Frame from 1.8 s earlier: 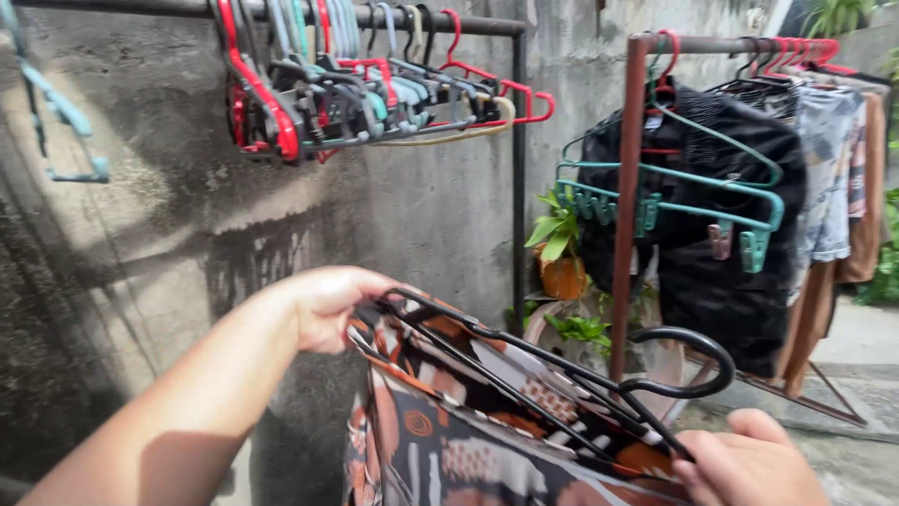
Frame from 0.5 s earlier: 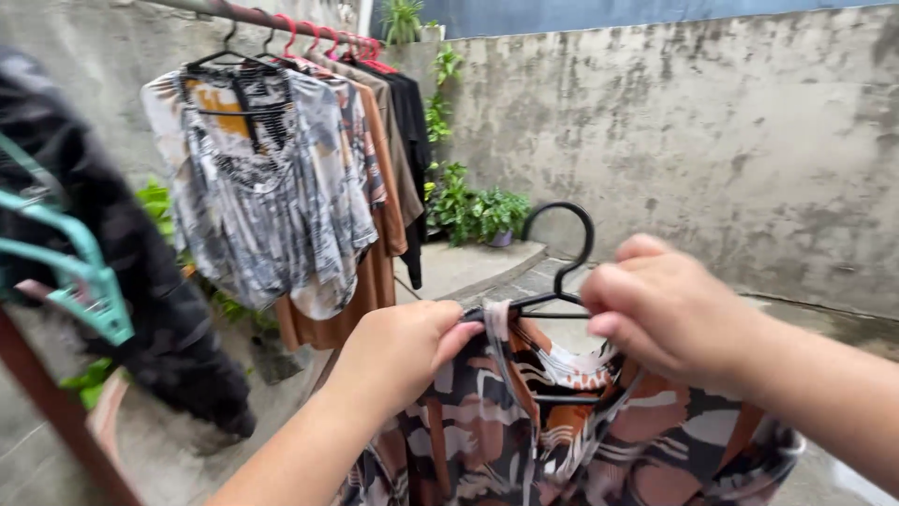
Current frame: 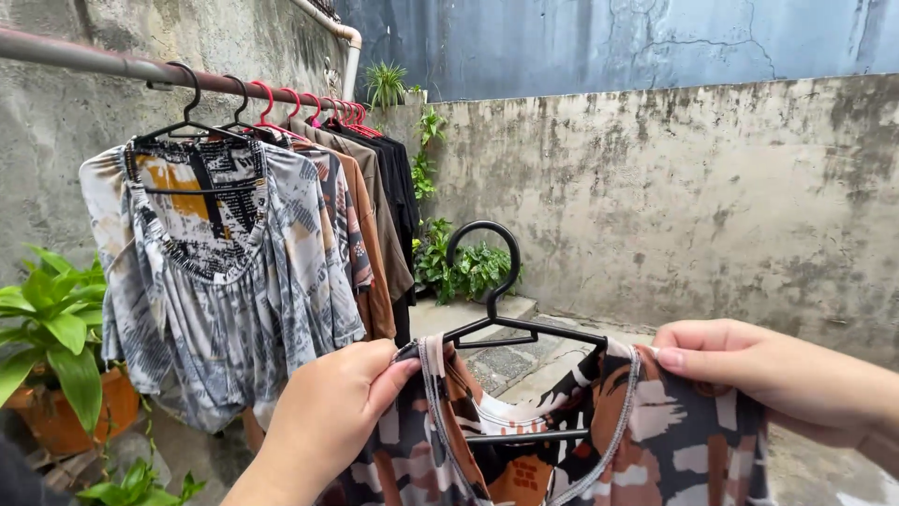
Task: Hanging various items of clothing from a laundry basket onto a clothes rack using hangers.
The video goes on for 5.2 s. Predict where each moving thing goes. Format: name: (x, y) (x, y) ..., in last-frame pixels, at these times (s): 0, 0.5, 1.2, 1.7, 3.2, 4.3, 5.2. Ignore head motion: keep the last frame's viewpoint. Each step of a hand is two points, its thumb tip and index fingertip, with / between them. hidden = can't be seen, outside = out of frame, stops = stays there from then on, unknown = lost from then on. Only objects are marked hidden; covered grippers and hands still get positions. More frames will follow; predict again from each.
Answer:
brown, black and white patterned top: (562, 443) (501, 388) (448, 326) (381, 281) (293, 442) hidden outside
black plastic hanger: (494, 344) (464, 317) (414, 246) (313, 186) hidden hidden hidden
left hand: (412, 366)/(392, 372) (394, 344)/(365, 357) (335, 269)/(300, 296) (228, 272)/(194, 251) outside outside (418, 501)/outside
right hand: (668, 351)/(665, 375) (596, 330)/(588, 297) (511, 256)/(507, 263) (415, 188)/(422, 202) outside outside outside

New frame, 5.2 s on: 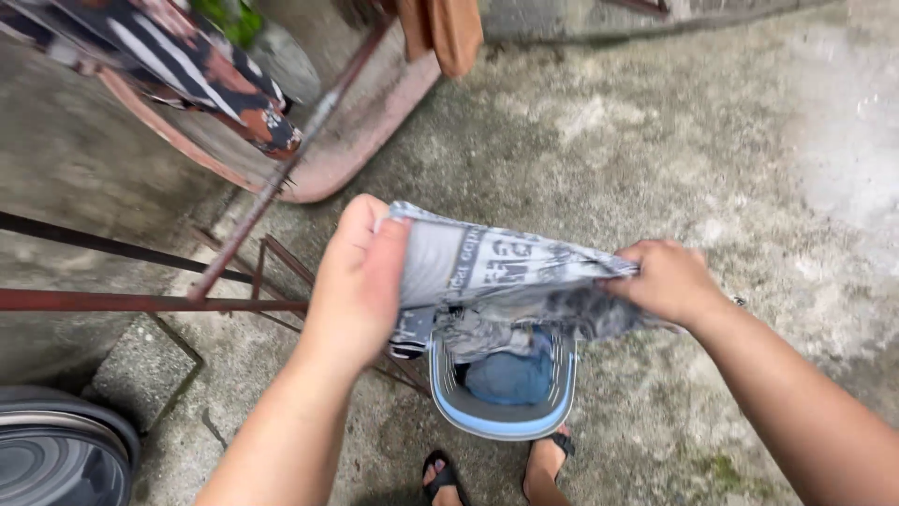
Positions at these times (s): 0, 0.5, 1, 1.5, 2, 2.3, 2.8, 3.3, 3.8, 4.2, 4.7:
gray newsprint top with yellow trim: (506, 274) (396, 418) hidden hidden hidden hidden hidden hidden hidden hidden hidden
left hand: (406, 222)/(403, 244) outside/(6, 453) unknown
right hand: (605, 297)/(601, 280) (874, 109)/(837, 80) unknown

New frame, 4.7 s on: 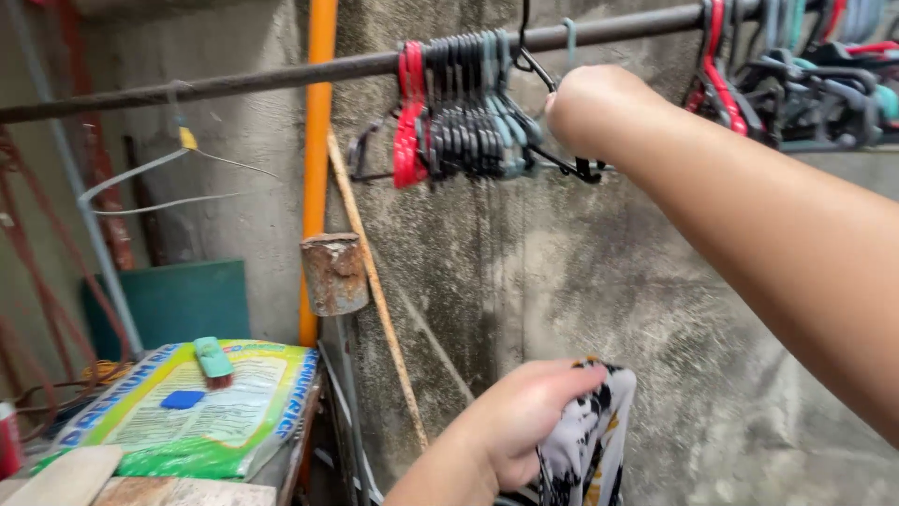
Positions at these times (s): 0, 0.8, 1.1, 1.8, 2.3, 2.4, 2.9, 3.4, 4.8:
gray newsprint top with yellow trim: (587, 436) outside outside hidden hidden hidden hidden hidden hidden
black plastic hanger: (548, 112) outside outside hidden hidden hidden hidden hidden hidden
left hand: (597, 370)/(617, 384) outside outside unknown
right hand: (555, 104)/(576, 125) outside outside unknown

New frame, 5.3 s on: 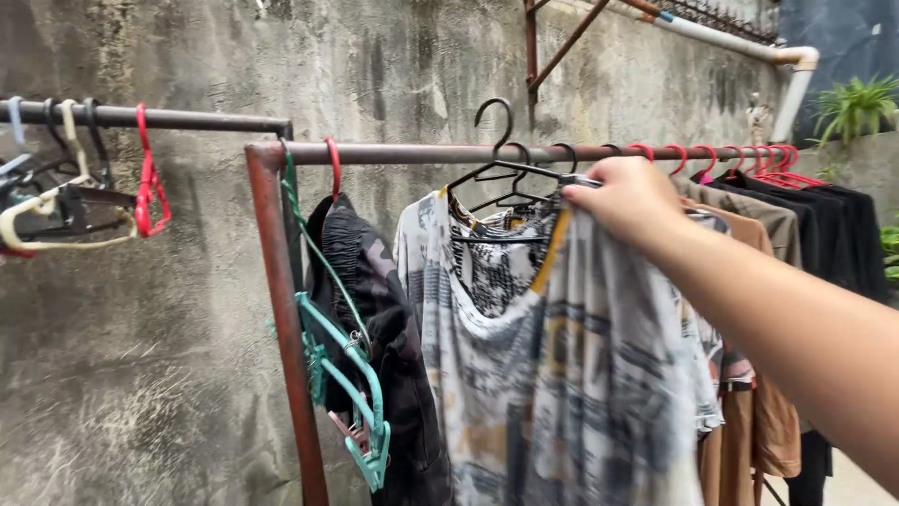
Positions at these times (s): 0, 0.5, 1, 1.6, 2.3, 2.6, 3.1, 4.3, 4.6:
gray newsprint top with yellow trim: (548, 358) (488, 369) (552, 440) (452, 470) stops
black plastic hanger: (499, 180) (455, 221) (455, 221) (455, 221) (455, 221) (455, 221) (455, 221) (455, 221) hidden
right hand: (566, 195)/(584, 193) (558, 277)/(574, 261) outside outside outside outside outside outside outside

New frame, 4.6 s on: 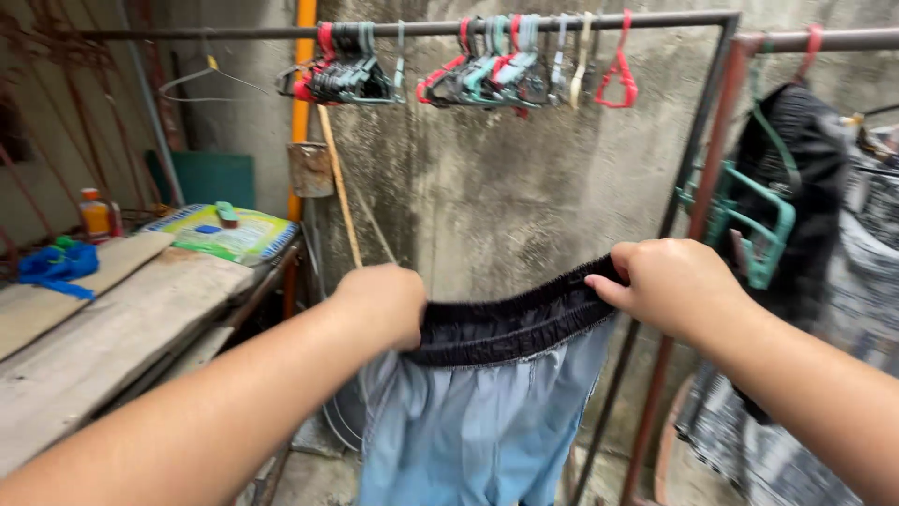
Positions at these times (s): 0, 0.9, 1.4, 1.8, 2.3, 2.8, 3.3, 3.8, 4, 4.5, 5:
blue-gray shorts with black waistband: (485, 401) (424, 257) (373, 216) (345, 195) (343, 192) (353, 189) (364, 198) (433, 210) (478, 265) (529, 319) (557, 281)
black plastic hanger: hidden hidden hidden (370, 67) (388, 76) (395, 71) (428, 114) (491, 194) (591, 230) (555, 315) (585, 274)
left hand: (410, 335)/(403, 323) (367, 227)/(385, 234) (356, 214)/(377, 212) (331, 204)/(337, 207) (326, 198)/(337, 203) (336, 192)/(348, 198) (368, 159)/(390, 165) (410, 151)/(443, 151) (408, 195)/(442, 198) (434, 235)/(472, 235) (497, 215)/(521, 214)
right hand: (597, 286)/(629, 279) (503, 260)/(520, 256) (380, 111)/(380, 114) (369, 58)/(380, 56) (387, 75)/(396, 72) (387, 65)/(404, 69) (431, 150)/(434, 155) (471, 248)/(472, 243) (579, 317)/(582, 310) (679, 452)/(680, 430) (633, 295)/(644, 275)

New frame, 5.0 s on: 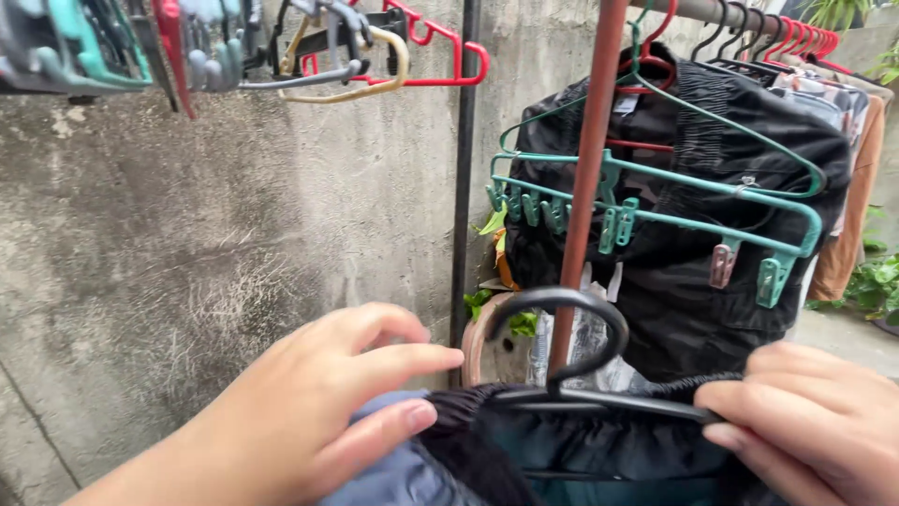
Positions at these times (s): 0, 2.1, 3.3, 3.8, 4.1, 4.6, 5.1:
blue-gray shorts with black waistband: (548, 457) hidden outside outside hidden hidden hidden
black plastic hanger: (562, 408) hidden outside hidden hidden hidden hidden
left hand: (433, 452)/(467, 399) (244, 38)/outside unknown

